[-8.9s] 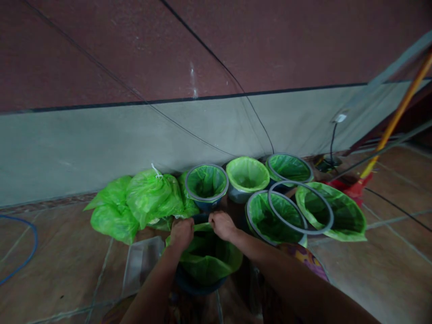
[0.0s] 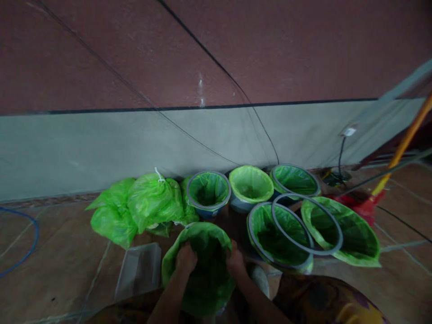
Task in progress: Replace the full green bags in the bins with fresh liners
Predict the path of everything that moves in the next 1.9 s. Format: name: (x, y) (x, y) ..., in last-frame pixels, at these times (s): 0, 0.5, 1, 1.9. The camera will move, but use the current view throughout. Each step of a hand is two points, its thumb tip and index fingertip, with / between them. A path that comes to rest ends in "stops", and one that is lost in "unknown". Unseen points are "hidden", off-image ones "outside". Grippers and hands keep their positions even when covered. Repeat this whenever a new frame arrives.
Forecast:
left hand: (193, 253)/(193, 246) (175, 237)/(176, 234) (173, 228)/(173, 227) (184, 236)/(178, 222)
right hand: (228, 249)/(226, 241) (214, 228)/(210, 225) (212, 227)/(212, 222) (227, 243)/(230, 235)

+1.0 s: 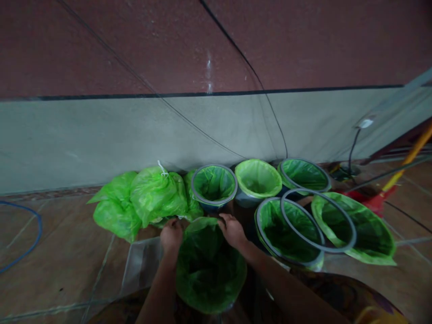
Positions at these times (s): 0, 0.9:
left hand: (179, 223)/(179, 221) (190, 231)/(184, 216)
right hand: (219, 222)/(218, 217) (234, 238)/(237, 230)

